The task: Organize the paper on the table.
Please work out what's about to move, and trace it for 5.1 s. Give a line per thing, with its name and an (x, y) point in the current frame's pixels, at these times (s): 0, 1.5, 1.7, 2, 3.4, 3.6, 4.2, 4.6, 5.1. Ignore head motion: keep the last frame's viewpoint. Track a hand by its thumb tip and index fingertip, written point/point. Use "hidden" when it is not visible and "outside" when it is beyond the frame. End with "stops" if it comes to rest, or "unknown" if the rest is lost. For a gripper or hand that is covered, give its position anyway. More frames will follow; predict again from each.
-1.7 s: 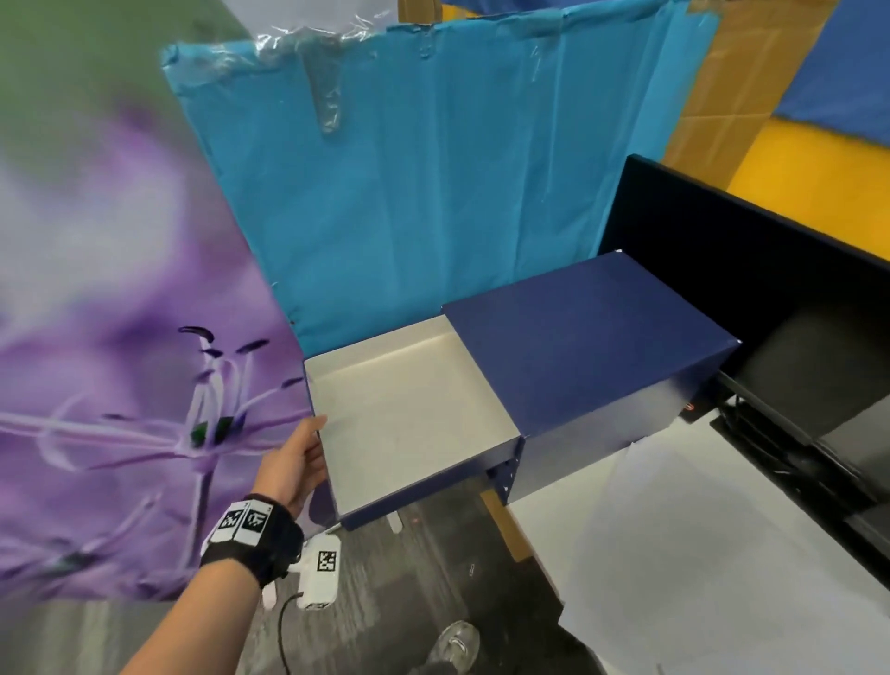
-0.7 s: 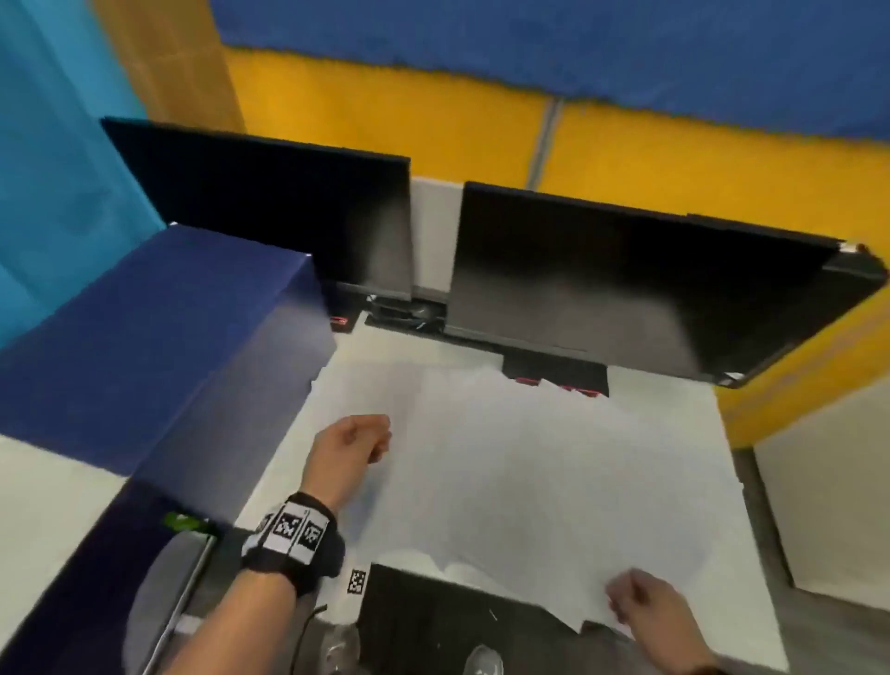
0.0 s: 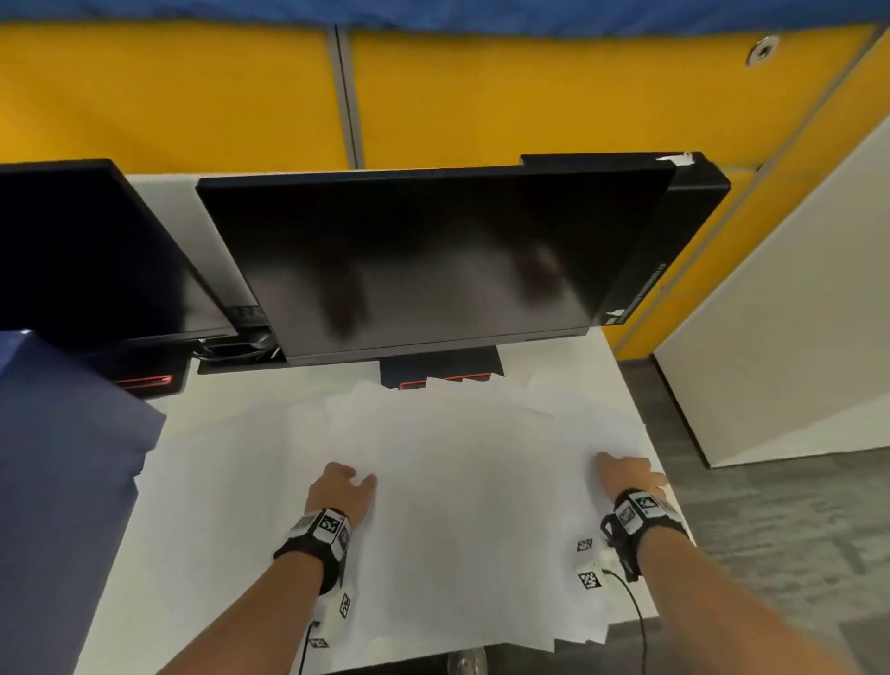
stack of white paper sheets: (431, 515) (380, 525) (371, 526) (373, 528) (366, 521) (364, 521) (351, 530) (345, 545) (353, 548)
left hand: (372, 475)/(352, 474) (270, 492)/(211, 504) (299, 485)/(252, 495) (314, 480)/(279, 478) (312, 474)/(314, 476) (294, 475)/(291, 475) (213, 517)/(155, 535) (236, 499)/(219, 493) (260, 509)/(257, 506)
right hand: (602, 461)/(636, 471) (516, 468)/(552, 464) (493, 475)/(531, 459) (472, 470)/(501, 459) (446, 458)/(466, 449) (473, 460)/(497, 453) (451, 465)/(470, 465) (441, 476)/(463, 453) (449, 499)/(476, 485)

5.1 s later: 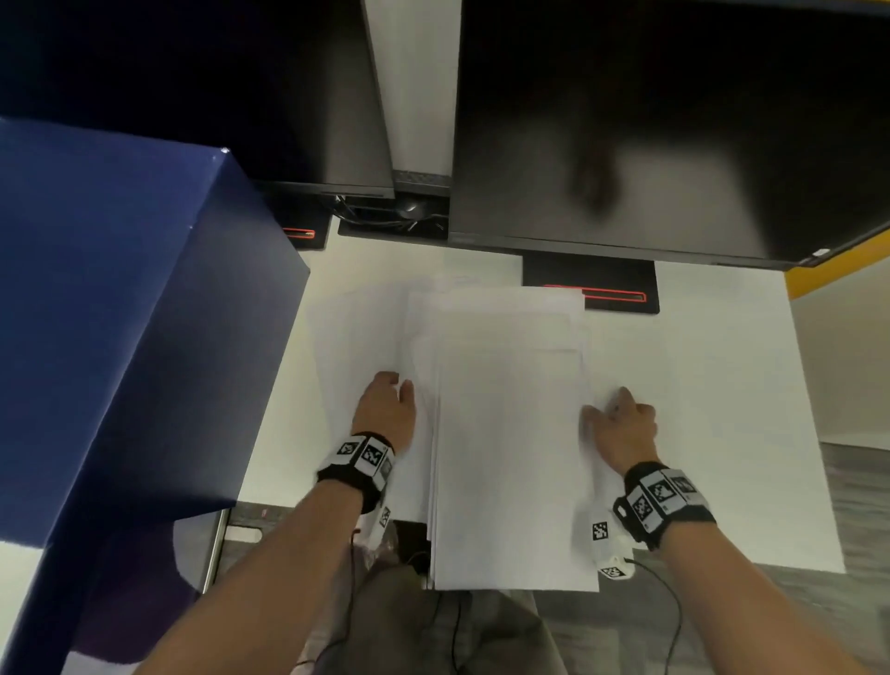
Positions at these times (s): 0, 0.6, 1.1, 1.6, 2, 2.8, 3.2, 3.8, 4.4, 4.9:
stack of white paper sheets: (498, 434) (493, 443) (490, 430) (469, 435) (456, 427) (463, 440) (464, 438) (457, 430) (527, 235) (518, 306)
left hand: (406, 378)/(397, 374) (415, 460)/(412, 480) (388, 351)/(358, 366) (378, 377)/(371, 392) (364, 400)/(373, 419) (358, 401)/(350, 409) (451, 369)/(391, 369) (427, 418)/(418, 396) (431, 301)/(411, 284) (442, 321)/(421, 282)
right hand: (587, 411)/(610, 404) (584, 475)/(609, 453) (562, 371)/(586, 371) (550, 398)/(563, 394) (557, 424)/(560, 438) (563, 423)/(598, 415) (489, 383)/(546, 370) (499, 415)/(515, 395) (590, 319)/(610, 284) (576, 334)/(606, 287)

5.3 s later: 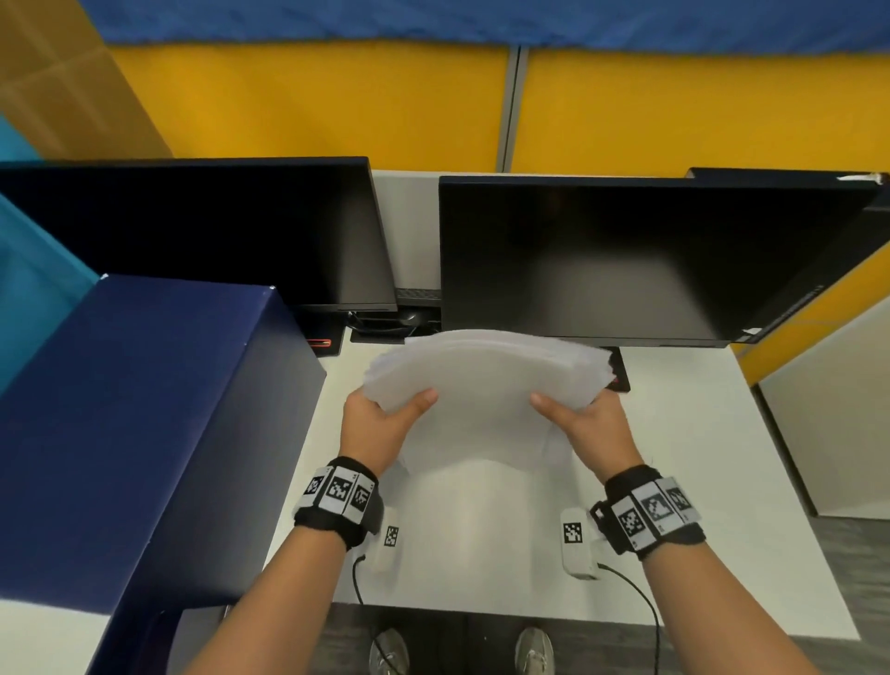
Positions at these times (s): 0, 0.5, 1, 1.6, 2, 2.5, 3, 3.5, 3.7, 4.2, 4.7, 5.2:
stack of white paper sheets: (487, 394) (495, 403) (492, 401) (502, 417) (505, 417) (509, 421) (512, 421) (505, 411) (511, 387) (509, 404) (502, 404) (480, 365)
left hand: (434, 392)/(413, 366) (420, 326)/(397, 336) (439, 380)/(398, 335) (449, 411)/(439, 390) (451, 406)/(436, 383) (449, 363)/(414, 336) (436, 336)/(419, 317) (462, 410)/(449, 389) (455, 380)/(441, 362) (432, 333)/(424, 315) (434, 330)/(434, 330) (421, 342)/(406, 339)
right hand: (534, 399)/(546, 374) (564, 334)/(574, 335) (551, 403)/(573, 356) (547, 415)/(561, 389) (552, 417)/(569, 390) (592, 382)/(594, 360) (588, 346)/(600, 340) (555, 418)/(569, 388) (568, 386)/(581, 361) (587, 339)/(584, 348) (558, 384)/(578, 348) (543, 362)/(558, 341)

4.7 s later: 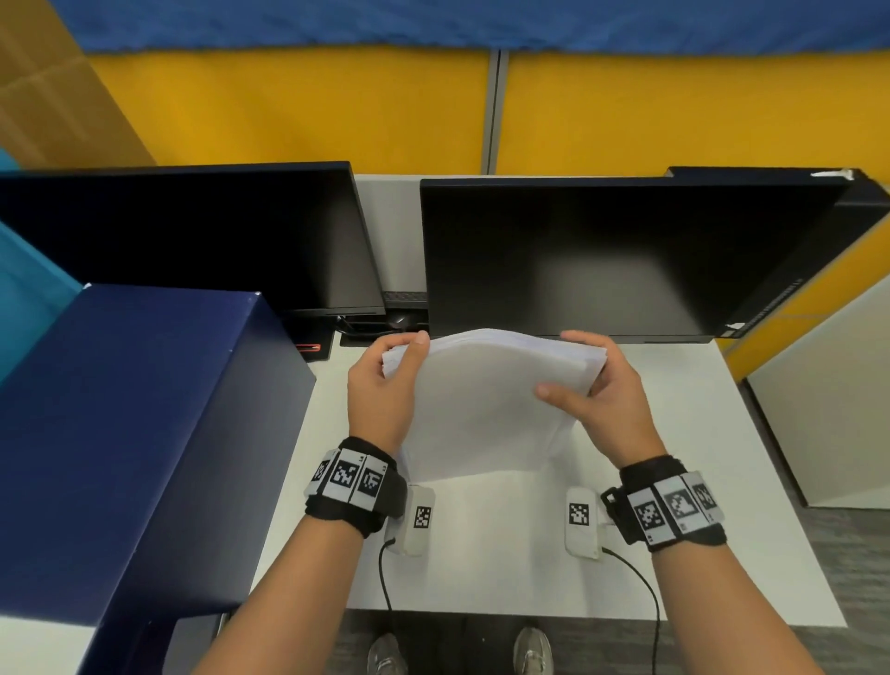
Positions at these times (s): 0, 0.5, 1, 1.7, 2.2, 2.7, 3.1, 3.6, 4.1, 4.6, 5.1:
stack of white paper sheets: (487, 404) (464, 366) (483, 385) (487, 423) (492, 424) (490, 423) (493, 437) (483, 495) (482, 487) (478, 462) (491, 434)
left hand: (417, 332)/(418, 332) (405, 344)/(390, 342) (387, 398)/(379, 407) (407, 422)/(401, 414) (387, 395)/(384, 392) (412, 432)/(382, 373) (436, 403)/(419, 397) (435, 399)/(402, 381) (395, 410)/(391, 389) (425, 440)/(407, 421) (420, 419)/(409, 406)
right hand: (541, 382)/(561, 346) (526, 361)/(540, 340) (568, 404)/(581, 379) (561, 431)/(570, 416) (593, 401)/(589, 406) (572, 455)/(586, 393) (564, 426)/(567, 418) (538, 443)/(598, 400) (512, 479)/(520, 435) (532, 438)/(581, 405) (560, 452)/(569, 443)

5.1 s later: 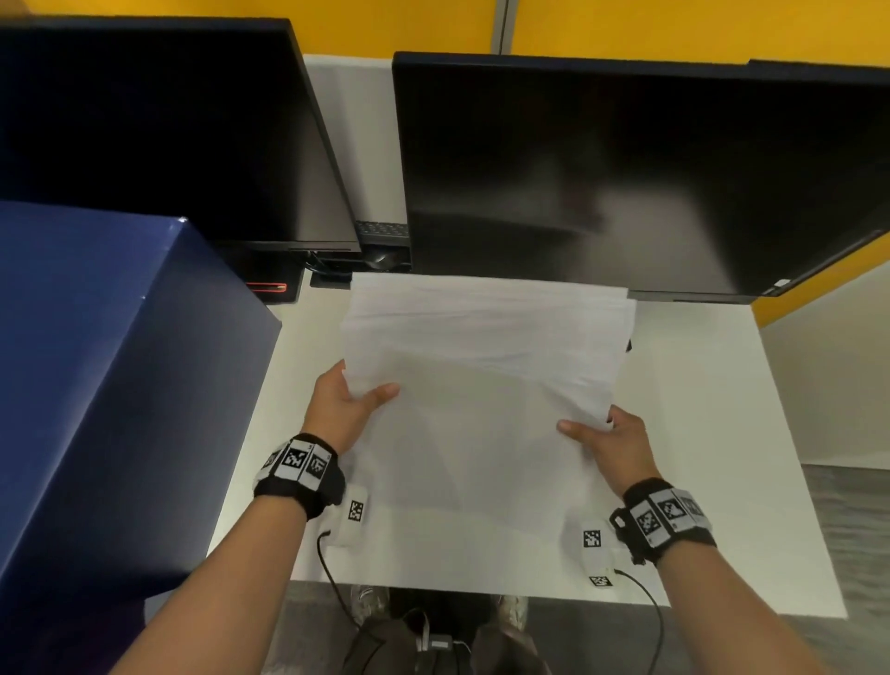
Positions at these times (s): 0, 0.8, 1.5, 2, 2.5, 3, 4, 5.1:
stack of white paper sheets: (480, 404) (498, 371) (488, 387) (486, 385) (482, 389) (488, 377) (506, 364) (489, 371)
left hand: (396, 385)/(384, 368) (397, 369)/(387, 346) (365, 346)/(365, 346) (402, 398)/(384, 371) (395, 387)/(381, 376) (385, 373)/(381, 363) (396, 323)/(346, 248) (425, 402)/(418, 390)
right hand: (559, 427)/(570, 417) (594, 388)/(613, 359) (614, 361)/(609, 370) (568, 403)/(584, 377) (578, 408)/(576, 391) (588, 387)/(600, 365) (556, 368)/(568, 353) (527, 401)/(530, 391)

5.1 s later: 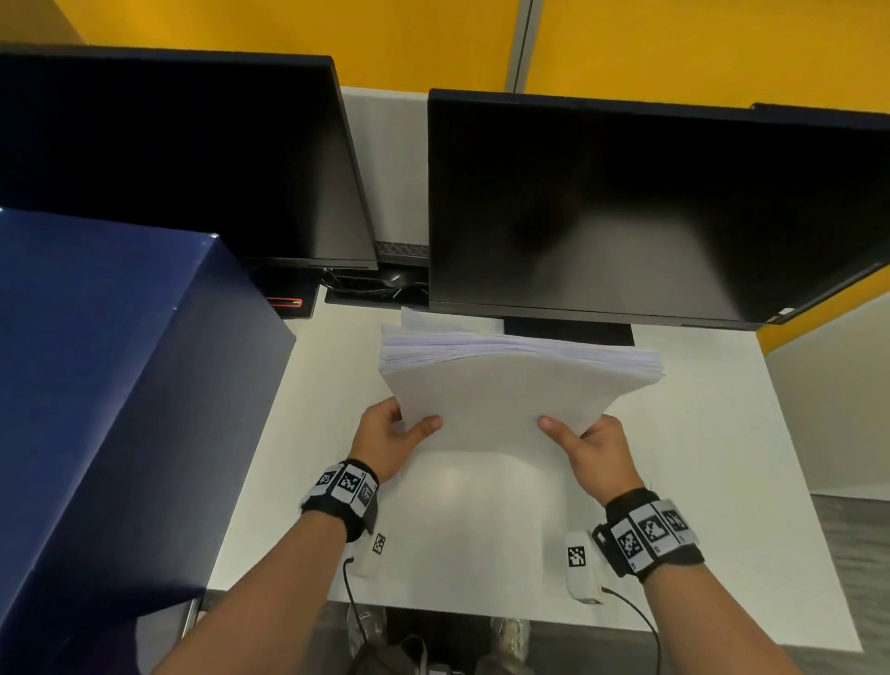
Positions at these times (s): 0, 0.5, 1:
stack of white paper sheets: (503, 390) (514, 371) hidden
left hand: (439, 419)/(432, 407) (417, 398)/(417, 419) unknown
right hand: (540, 420)/(544, 410) (557, 394)/(554, 386) unknown

